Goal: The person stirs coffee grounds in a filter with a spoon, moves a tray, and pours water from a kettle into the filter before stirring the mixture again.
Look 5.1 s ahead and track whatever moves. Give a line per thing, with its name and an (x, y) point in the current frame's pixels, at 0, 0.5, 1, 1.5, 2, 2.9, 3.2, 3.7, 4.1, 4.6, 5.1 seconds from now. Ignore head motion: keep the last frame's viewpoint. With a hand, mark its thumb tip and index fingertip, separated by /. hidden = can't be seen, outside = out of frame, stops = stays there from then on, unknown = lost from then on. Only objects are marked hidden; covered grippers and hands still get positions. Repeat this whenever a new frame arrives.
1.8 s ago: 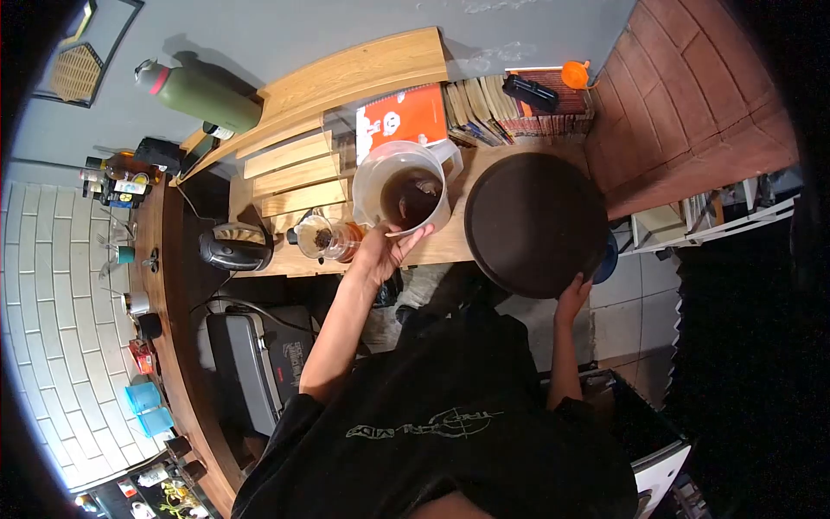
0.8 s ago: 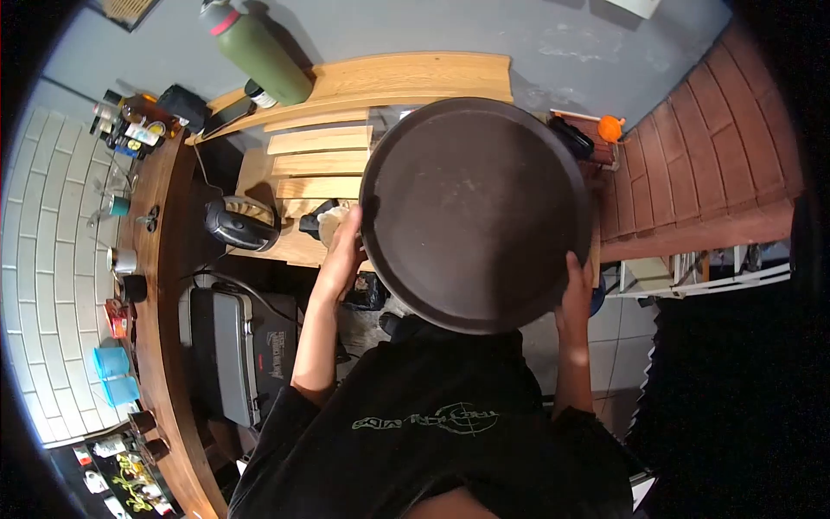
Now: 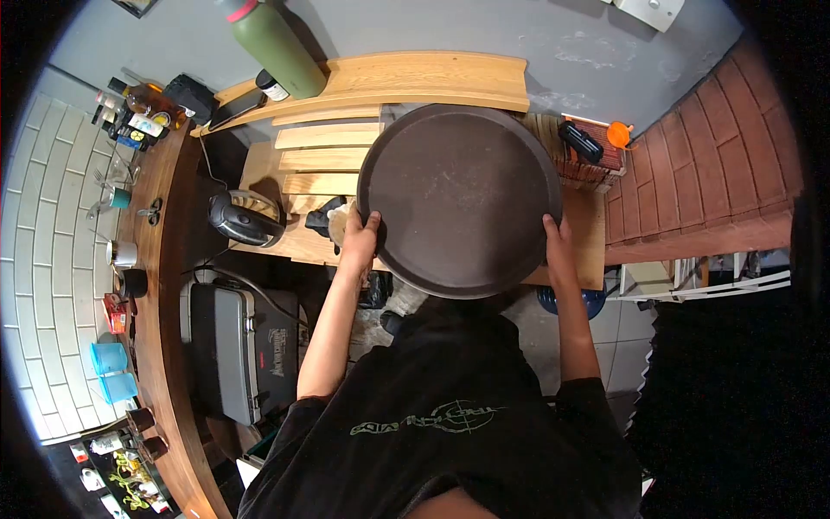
round dark brown serving tray: (459, 200) (462, 206) (467, 201) (440, 206) (455, 198) (431, 210) (427, 207) (436, 207) (440, 208) (444, 208) (448, 200)
left hand: (378, 211)/(373, 197) (377, 246)/(362, 228) (348, 308)/(342, 287) (337, 336)/(340, 327) (348, 344)/(351, 336) (343, 303)/(316, 284) (359, 270)/(323, 242) (335, 294)/(330, 282) (414, 271)/(416, 264) (416, 273)/(419, 263) (419, 266)/(422, 264)
right hand: (546, 214)/(550, 203) (556, 215)/(558, 203) (543, 209)/(567, 199) (413, 177)/(411, 150) (412, 179)/(438, 146) (409, 179)/(409, 155) (415, 195)/(417, 169) (416, 196)/(418, 167) (415, 194)/(420, 166) (416, 192)/(420, 163) (415, 189)/(417, 158)

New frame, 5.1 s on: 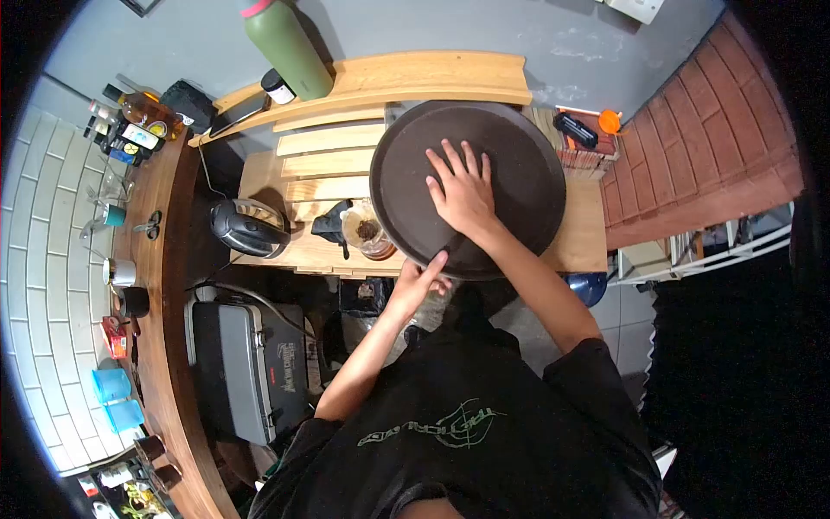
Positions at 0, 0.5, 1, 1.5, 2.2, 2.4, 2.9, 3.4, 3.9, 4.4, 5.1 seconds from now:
round dark brown serving tray: (467, 189) (473, 182) (459, 181) (451, 186) (477, 193) (520, 228) (599, 261) (561, 247) (552, 233) (548, 240) (548, 240)
small metal spoon: (383, 229) (383, 229) (383, 229) (383, 229) (383, 229) (383, 229) (383, 229) (383, 229) (383, 229) (383, 229) (365, 225)
left hand: (444, 255)/(444, 255) (447, 280)/(438, 267) (359, 283)/(349, 283) (337, 267)/(332, 268) (393, 244)/(394, 227) (428, 263)/(439, 263) (539, 280)/(536, 277) (505, 257)/(497, 259) (502, 250)/(492, 249) (392, 280)/(371, 270) (375, 249)/(346, 217)
right hand: (433, 181)/(432, 151) (453, 196)/(453, 159) (403, 306)/(404, 304) (448, 206)/(448, 176) (564, 217)/(566, 205) (606, 253)/(606, 238) (650, 298)/(650, 290) (600, 276)/(607, 267) (591, 273)/(600, 264) (483, 269)/(479, 265) (367, 229)/(364, 221)

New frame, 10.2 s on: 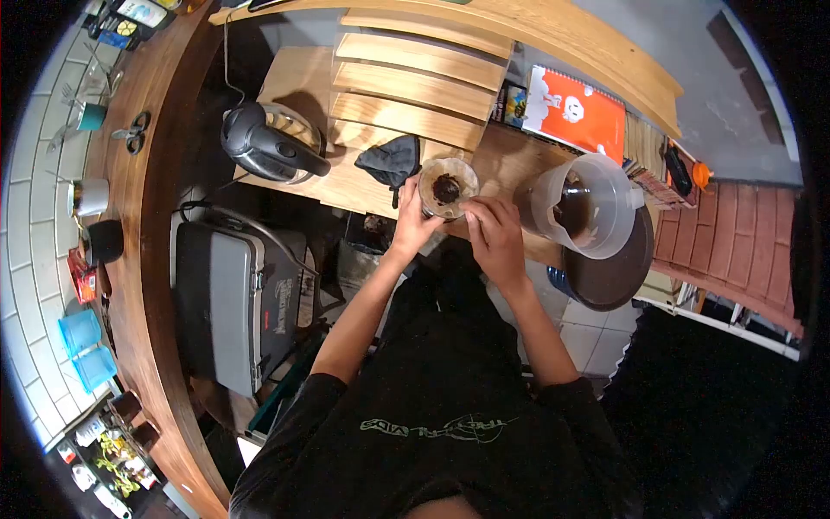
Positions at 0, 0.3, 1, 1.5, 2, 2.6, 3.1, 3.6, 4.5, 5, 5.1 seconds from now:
small metal spoon: (458, 200) (467, 198) (464, 199) (466, 199) (464, 199) (465, 197) (460, 199) (465, 200) (464, 199) (470, 190) (474, 190)
right hand: (471, 214)/(469, 205) (481, 217)/(478, 206) (477, 217)/(473, 206) (480, 218)/(471, 209) (478, 216)/(472, 204) (482, 217)/(475, 204) (481, 214)/(473, 203) (480, 214)/(472, 203) (477, 209)/(473, 201) (481, 201)/(479, 194) (488, 201)/(486, 192)

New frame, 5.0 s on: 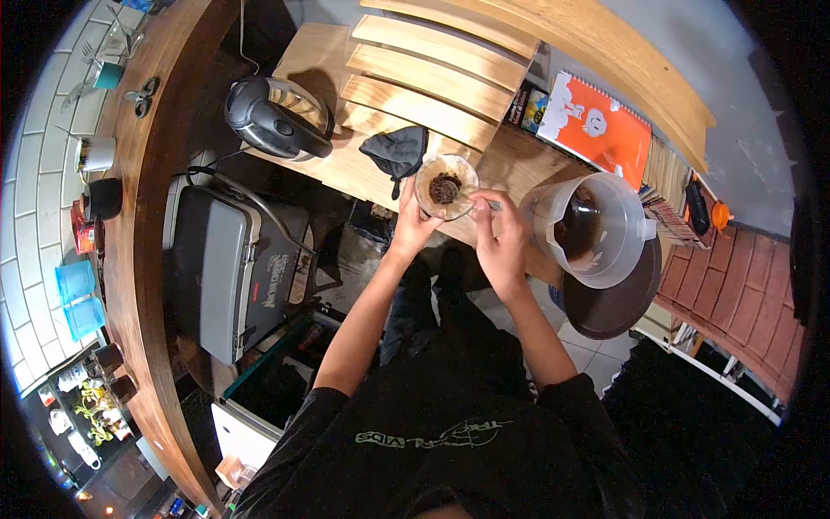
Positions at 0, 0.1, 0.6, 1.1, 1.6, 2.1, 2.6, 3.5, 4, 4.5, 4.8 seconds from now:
small metal spoon: (467, 192) (469, 193) (458, 201) (467, 200) (455, 203) (460, 204) (457, 203) (457, 202) (461, 202) (441, 206) (444, 190)
right hand: (477, 206)/(476, 198) (482, 207)/(482, 197) (471, 224)/(464, 208) (480, 211)/(478, 204) (473, 228)/(464, 215) (478, 219)/(475, 209) (473, 215)/(469, 208) (472, 215)/(474, 207) (482, 224)/(475, 212) (472, 225)/(459, 213) (470, 198)/(459, 189)

